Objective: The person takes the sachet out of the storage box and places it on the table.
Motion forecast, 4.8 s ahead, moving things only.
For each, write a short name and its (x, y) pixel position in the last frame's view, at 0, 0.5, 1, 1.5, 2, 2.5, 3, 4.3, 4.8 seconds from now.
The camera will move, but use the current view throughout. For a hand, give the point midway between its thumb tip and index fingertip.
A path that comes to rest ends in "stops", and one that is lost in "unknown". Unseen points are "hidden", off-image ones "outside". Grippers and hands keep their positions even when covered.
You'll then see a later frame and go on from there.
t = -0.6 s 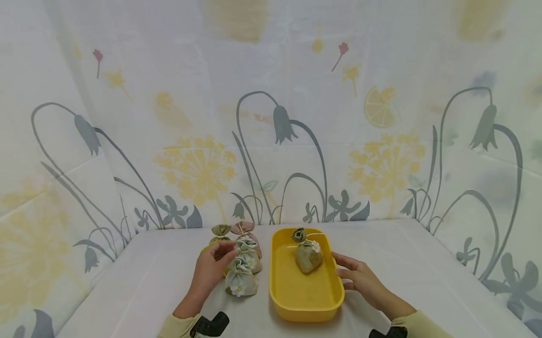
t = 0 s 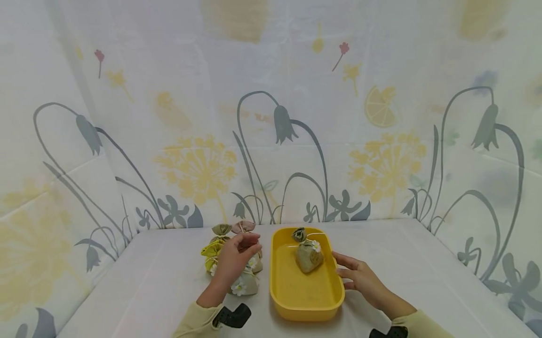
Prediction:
olive green sachet with white flower: (308, 254) (308, 254) (308, 254) (308, 254) (309, 254) (312, 256) (302, 259) (246, 256) (214, 260)
left hand: (262, 240) (275, 236) (289, 232) (300, 230) (302, 233) (306, 237) (302, 238) (242, 231) (209, 239)

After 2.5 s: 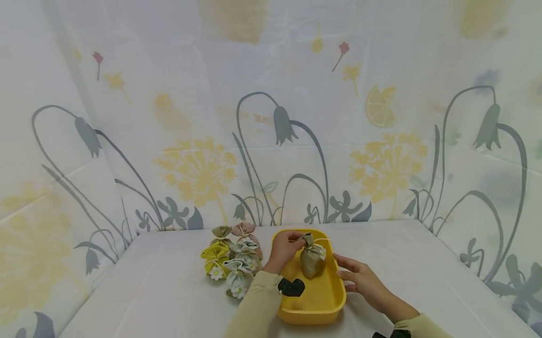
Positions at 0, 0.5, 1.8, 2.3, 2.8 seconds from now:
olive green sachet with white flower: (313, 258) (303, 261) (246, 258) (214, 263) (208, 278)
left hand: (307, 238) (303, 240) (242, 234) (209, 241) (203, 255)

